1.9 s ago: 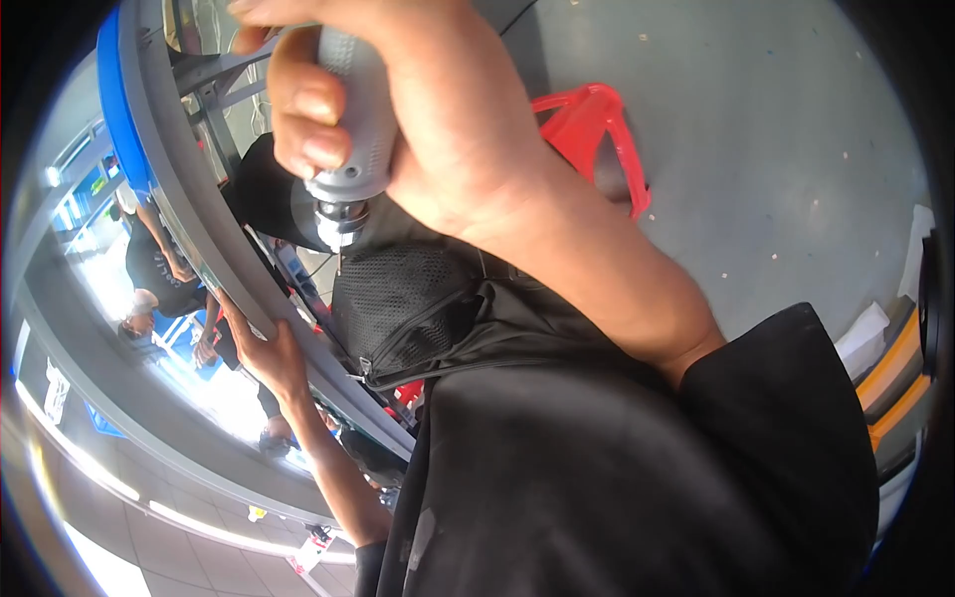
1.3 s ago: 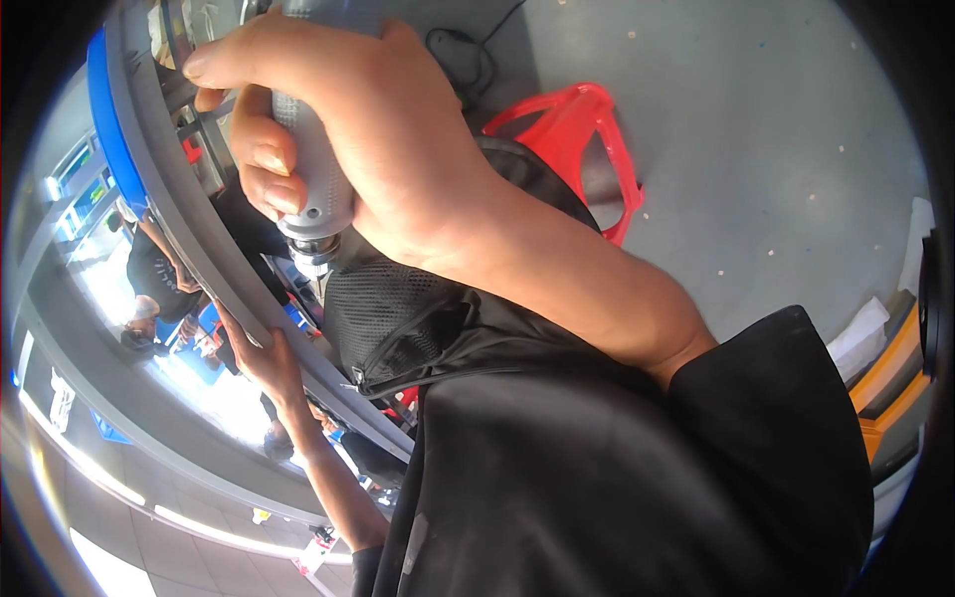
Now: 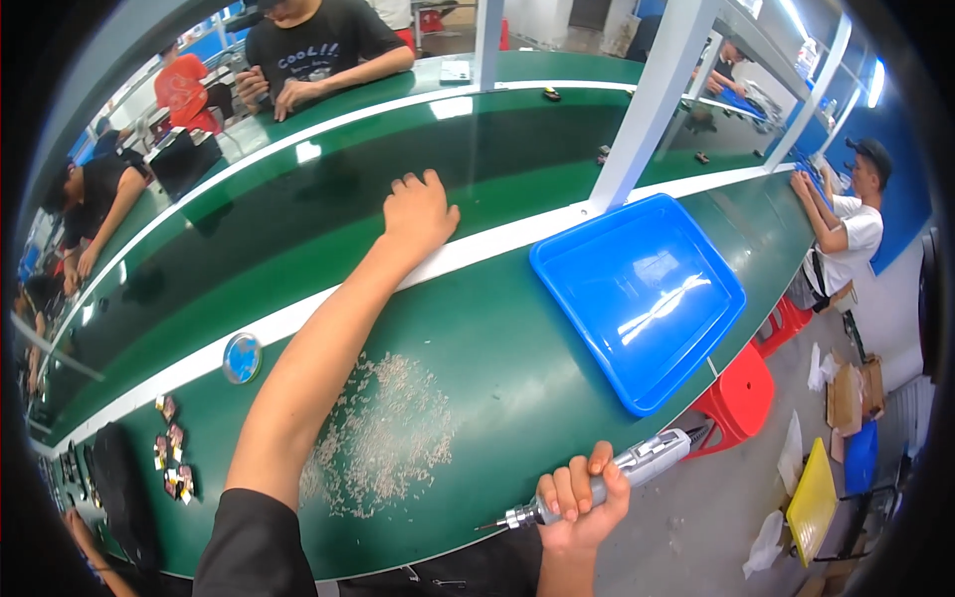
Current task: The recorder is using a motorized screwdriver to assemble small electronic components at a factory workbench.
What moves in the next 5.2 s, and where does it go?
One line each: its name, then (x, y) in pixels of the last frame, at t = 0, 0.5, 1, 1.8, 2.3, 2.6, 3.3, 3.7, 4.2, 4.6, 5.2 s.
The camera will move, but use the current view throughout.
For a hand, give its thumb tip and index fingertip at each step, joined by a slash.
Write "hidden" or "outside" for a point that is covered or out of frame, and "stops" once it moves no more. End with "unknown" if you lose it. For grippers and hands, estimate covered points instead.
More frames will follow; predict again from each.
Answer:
silver electric screwdriver: (604, 481) (600, 489) (593, 516) (645, 507) (629, 473) (626, 469) (632, 479) (631, 490) (628, 492) (642, 481) (626, 473)
small black electronic module with battery: (436, 217) (439, 225) (552, 477) (559, 486) (546, 478) (542, 475) (535, 480) stops
left hand: (449, 209)/(424, 187) (437, 235)/(443, 218) (483, 483)/(534, 460) (489, 510)/(524, 481) (493, 502)/(521, 482) (491, 502)/(521, 481) (497, 521)/(519, 489) (495, 517)/(522, 485) (491, 516)/(524, 485) (488, 529)/(522, 489) (492, 517)/(519, 484)
right hand: (615, 463)/(598, 472) (616, 474)/(600, 479) (599, 505)/(578, 512) (674, 501)/(649, 508) (701, 438)/(653, 452) (697, 436)/(650, 446) (701, 447)/(666, 454) (697, 472)/(671, 469) (692, 467)/(667, 469) (710, 454)/(682, 455) (688, 445)/(655, 453)

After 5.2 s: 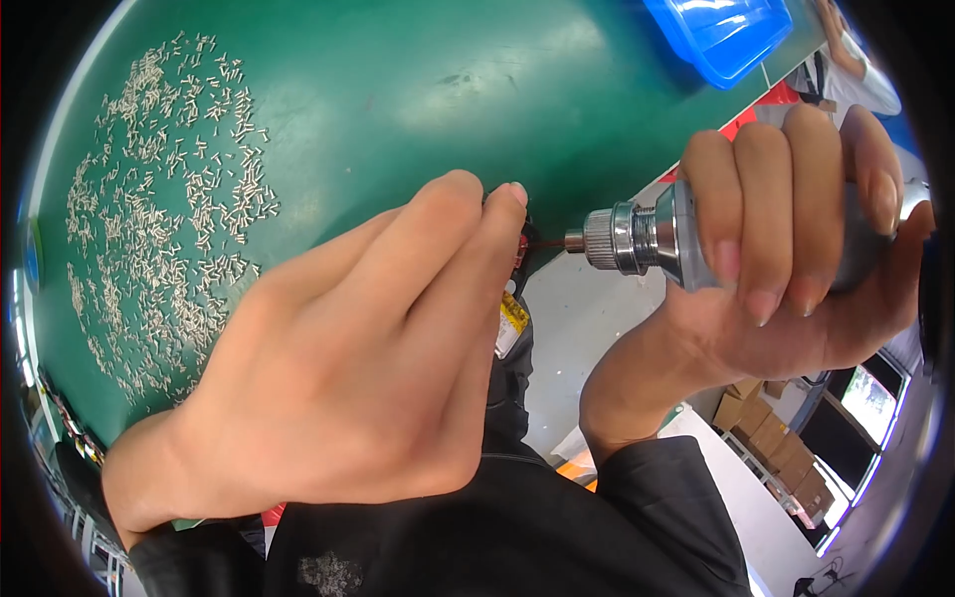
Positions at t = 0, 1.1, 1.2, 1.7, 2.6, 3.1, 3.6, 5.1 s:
silver electric screwdriver: (761, 231) (687, 172) (675, 161) (655, 197) (641, 208) (669, 412) (656, 418) (650, 185)
small black electronic module with battery: (521, 266) (100, 390) (84, 433) hidden hidden hidden hidden hidden
left hand: (421, 320)/(463, 234) (122, 409)/(82, 380) (94, 426)/(62, 410) (75, 298)/(64, 279) (197, 439)/(197, 438) (306, 486)/(342, 474) (336, 475)/(365, 474) unknown
right hand: (917, 240)/(888, 227) (843, 162)/(807, 142) (802, 124)/(772, 121) (768, 119)/(733, 136) (792, 120)/(759, 138) (908, 372)/(872, 411) (870, 432)/(843, 448) (661, 153)/(626, 166)

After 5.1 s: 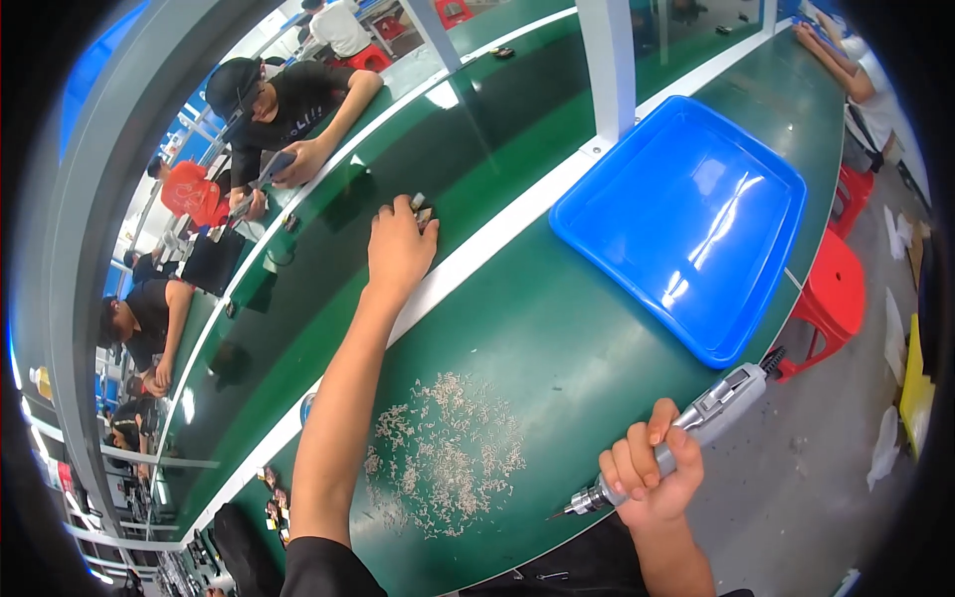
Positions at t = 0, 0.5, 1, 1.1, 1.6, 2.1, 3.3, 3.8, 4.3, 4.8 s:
silver electric screwdriver: (671, 443) (665, 438) (674, 460) (676, 475) (656, 504) (666, 504) (695, 463) (689, 474) (662, 445) (676, 448)
small black electronic module with battery: (421, 213) (414, 217) (503, 301) (566, 385) (605, 441) (621, 478) (632, 486) (411, 496) (279, 468) (279, 468)
left hand: (429, 225)/(410, 201) (414, 238)/(399, 205) (496, 322)/(500, 287) (541, 404)/(561, 367) (579, 451)/(598, 432) (579, 500)/(602, 470) (585, 501)/(604, 475) (572, 519)/(578, 503) (318, 494)/(308, 474) (361, 468)/(361, 458)
right hand: (678, 427)/(659, 439) (675, 418)/(653, 433) (683, 439)/(662, 454) (681, 453)/(660, 468) (641, 509)/(625, 518) (634, 518)/(625, 516) (751, 444)/(723, 452) (740, 477)/(728, 455) (698, 391)/(686, 405) (712, 394)/(700, 409)

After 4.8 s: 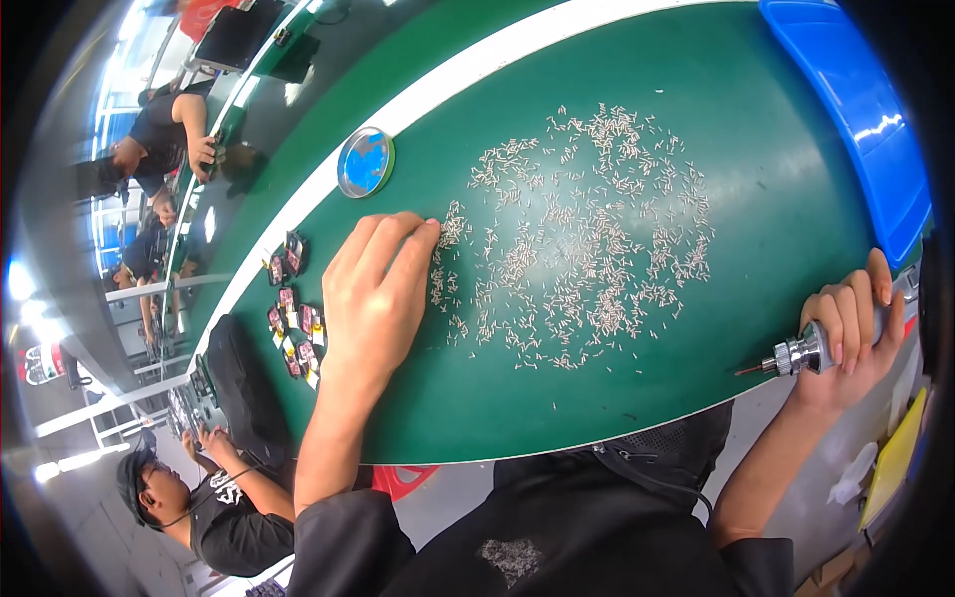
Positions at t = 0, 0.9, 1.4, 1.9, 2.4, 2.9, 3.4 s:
silver electric screwdriver: (848, 331) (836, 404) (824, 405) (850, 370) (858, 323) (859, 323) (843, 357)
small black electronic module with battery: hidden hidden hidden outside outside outside (824, 288)
left hand: (422, 246)/(428, 228) (654, 420)/(661, 413) (654, 403)/(663, 400) (638, 390)/(651, 337) outside outside (746, 297)/(797, 273)
right hand: (898, 289)/(885, 298) (918, 374)/(904, 368) (911, 396)/(900, 382) (881, 340)/(863, 345) (861, 300)/(847, 303) (844, 299)/(836, 302) (829, 329)/(819, 339)

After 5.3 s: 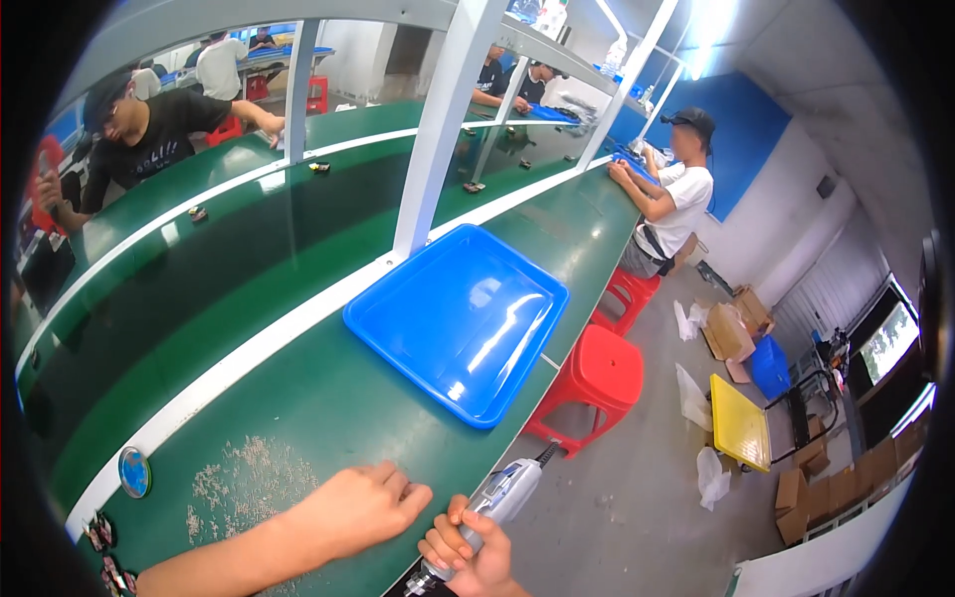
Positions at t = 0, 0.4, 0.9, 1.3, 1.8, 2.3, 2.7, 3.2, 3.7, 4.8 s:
silver electric screwdriver: (480, 522) (476, 529) (473, 535) (468, 534) (508, 496) (484, 491) (473, 485) (503, 483) (456, 472) (478, 476)
small black electronic module with battery: hidden hidden (423, 520) (418, 528) (415, 529) (416, 530) (425, 527) (389, 551) hidden (134, 567)
left hand: (396, 512)/(401, 498) (394, 516)/(395, 502) (402, 542)/(410, 517) (394, 549)/(403, 523) (383, 552)/(401, 523) (384, 551)/(399, 528) (392, 565)/(402, 536) (370, 569)/(378, 542) (164, 587)/(130, 546) unknown
right hand: (466, 510)/(457, 519) (460, 515)/(452, 524) (457, 526)/(451, 541) (463, 522)/(449, 533) (557, 449)/(517, 471) (533, 442)/(491, 468) (494, 478)/(486, 482) (497, 490)/(489, 495) (452, 458)/(443, 469) (481, 459)/(468, 470)

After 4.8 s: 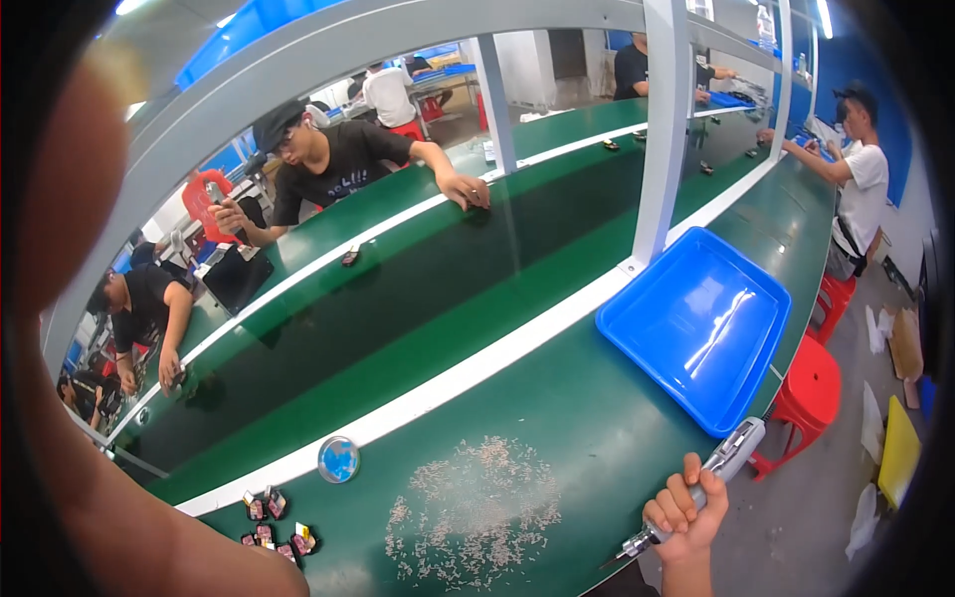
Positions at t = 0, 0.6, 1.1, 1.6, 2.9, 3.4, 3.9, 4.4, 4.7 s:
silver electric screwdriver: (701, 487) (706, 495) (698, 489) (696, 492) (668, 507) stops
right hand: (708, 470)/(695, 480) (713, 477)/(700, 490) (703, 472)/(693, 485) (707, 467)/(696, 477) (690, 477)/(672, 489) (694, 479)/(675, 489) (691, 483)/(673, 491) (680, 478)/(664, 487) (678, 487)/(660, 497)

